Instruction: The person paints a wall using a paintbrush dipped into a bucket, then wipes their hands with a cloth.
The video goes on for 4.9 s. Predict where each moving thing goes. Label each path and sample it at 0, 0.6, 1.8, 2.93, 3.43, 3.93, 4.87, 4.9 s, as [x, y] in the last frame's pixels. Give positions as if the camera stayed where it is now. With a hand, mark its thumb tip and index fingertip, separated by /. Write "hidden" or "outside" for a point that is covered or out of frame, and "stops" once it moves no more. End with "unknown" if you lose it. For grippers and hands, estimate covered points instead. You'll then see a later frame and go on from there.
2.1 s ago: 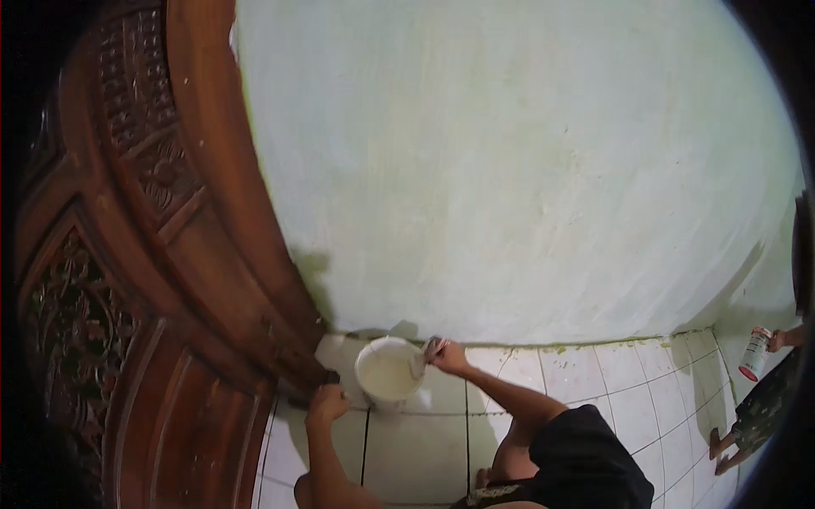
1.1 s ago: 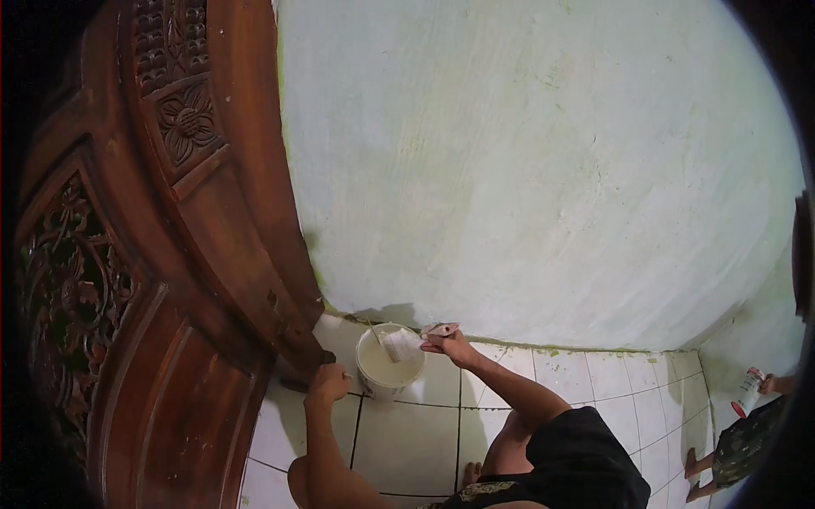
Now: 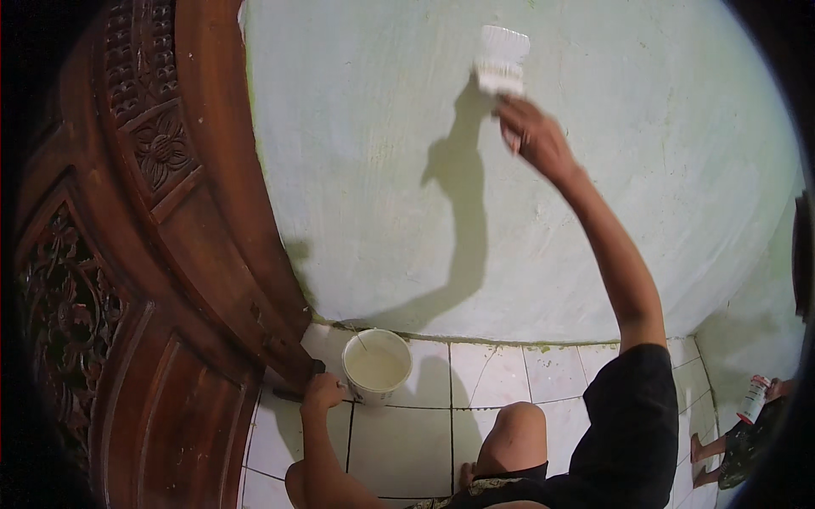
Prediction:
paintbrush: [500, 84] [520, 16] [554, 56] [550, 72] [550, 29] [529, 46] [533, 66] [532, 67]
right hand: [511, 128]/[499, 107] [534, 41]/[528, 31] [567, 93]/[559, 83] [561, 120]/[553, 107] [567, 36]/[564, 34] [558, 48]/[553, 47] stops

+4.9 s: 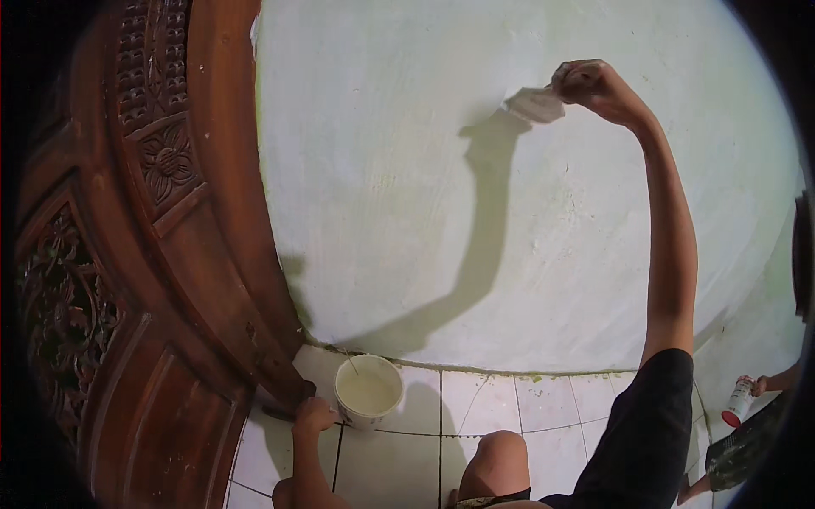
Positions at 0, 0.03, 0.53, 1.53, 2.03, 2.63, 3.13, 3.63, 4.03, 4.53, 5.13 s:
paintbrush: [541, 102] [540, 103] [516, 70] outside [536, 71] [492, 184] [475, 195] [482, 148] [463, 228] [432, 288] [432, 217]
right hand: [563, 84]/[560, 83] [562, 82]/[562, 82] [535, 75]/[533, 76] outside [559, 60]/[559, 59] [521, 199]/[512, 196] [488, 227]/[478, 220] [489, 203]/[479, 188] [482, 240]/[477, 238] [451, 308]/[441, 300] [441, 250]/[430, 244]

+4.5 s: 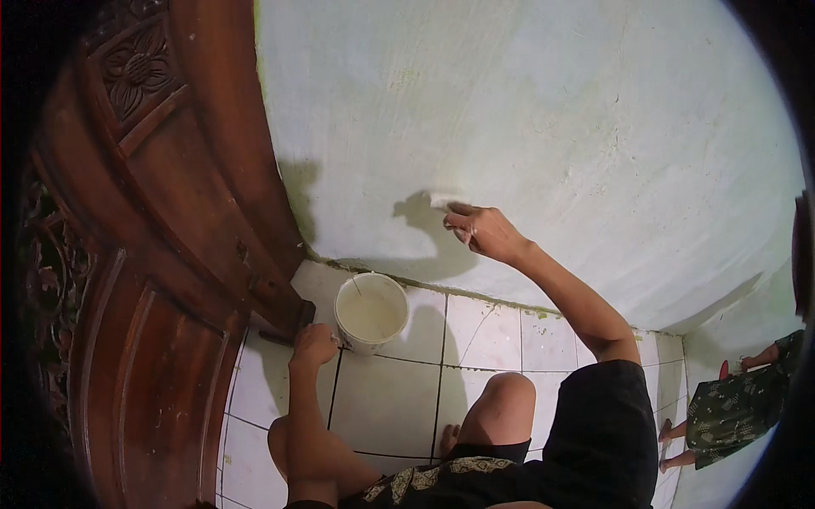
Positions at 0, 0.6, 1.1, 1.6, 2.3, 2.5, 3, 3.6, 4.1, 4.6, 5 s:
paintbrush: [448, 204] [455, 122] [486, 36] [468, 96] [486, 48] [450, 150] [479, 71] [456, 136] [439, 182] [480, 105] [511, 51]
right hand: [468, 228]/[458, 218] [463, 161]/[450, 152] [490, 90]/[482, 81] [490, 110]/[484, 105] [488, 104]/[478, 92] [459, 198]/[448, 186] [488, 127]/[477, 118] [472, 177]/[462, 174] [464, 190]/[455, 187] [488, 154]/[477, 142] [542, 45]/[538, 43]

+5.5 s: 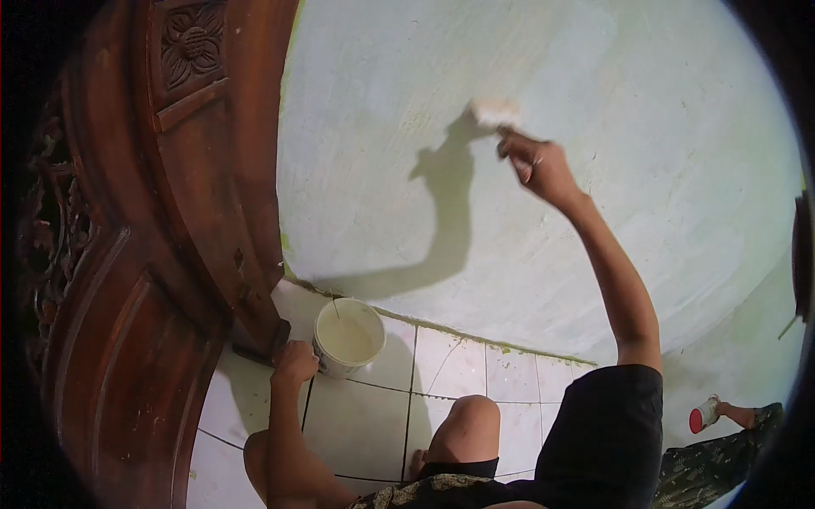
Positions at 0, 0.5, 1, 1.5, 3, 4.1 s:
paintbrush: [497, 118] [565, 5] [535, 70] [515, 97] [558, 264] [586, 240]
left hand: [317, 359]/[309, 358] [318, 359]/[311, 358] [311, 358]/[306, 358] [314, 357]/[309, 356] [301, 373]/[300, 369] [319, 369]/[311, 363]
right hand: [524, 140]/[516, 139] [581, 22]/[577, 13] [560, 61]/[560, 66] [518, 147]/[511, 131] [566, 281]/[562, 275] [585, 272]/[586, 261]

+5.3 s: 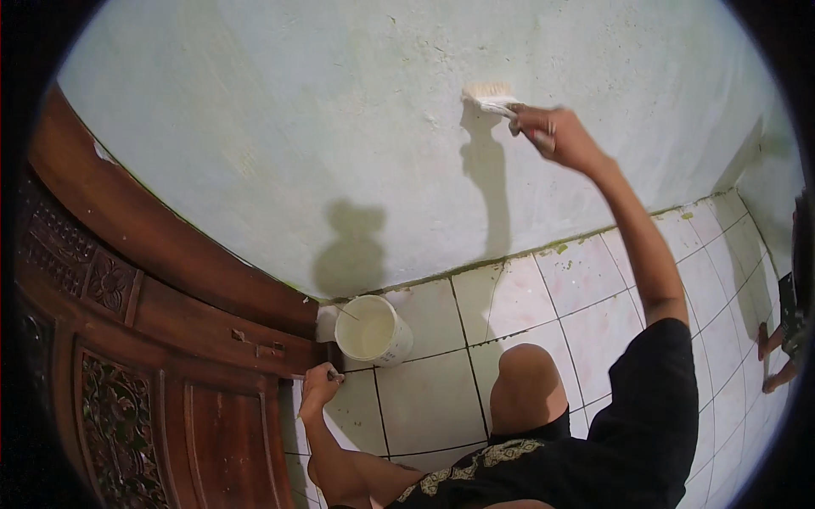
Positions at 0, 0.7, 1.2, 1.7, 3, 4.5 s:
paintbrush: [494, 102] [519, 29] [513, 53] [512, 54] [524, 117] [378, 318]
left hand: [344, 377]/[336, 376] [345, 379]/[337, 379] [344, 379]/[336, 377] [348, 380]/[340, 378] [337, 378]/[331, 381] [331, 365]/[329, 361]
right hand: [528, 121]/[522, 115] [550, 57]/[543, 48] [531, 77]/[527, 66] [538, 71]/[531, 65] [543, 156]/[539, 142] [380, 313]/[388, 310]

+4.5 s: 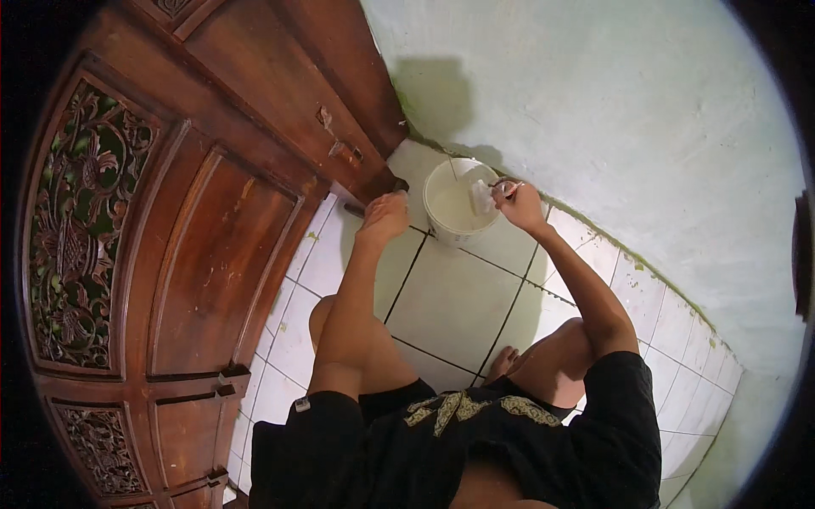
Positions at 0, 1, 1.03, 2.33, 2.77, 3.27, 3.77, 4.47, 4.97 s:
white paint bucket: [461, 200] [467, 197] [467, 195] [475, 244] [547, 298] [653, 260] [522, 457] outside outside
left hand: [403, 207]/[401, 200] [428, 189]/[414, 195] [424, 192]/[411, 197] [370, 341]/[365, 318] [413, 447]/[417, 404] outside/[235, 491] outside outside outside
right hand: [494, 191]/[501, 194] [503, 182]/[513, 186] [501, 184]/[511, 188] [506, 245]/[515, 231] [595, 307]/[605, 281] [661, 287]/[631, 195] outside outside outside

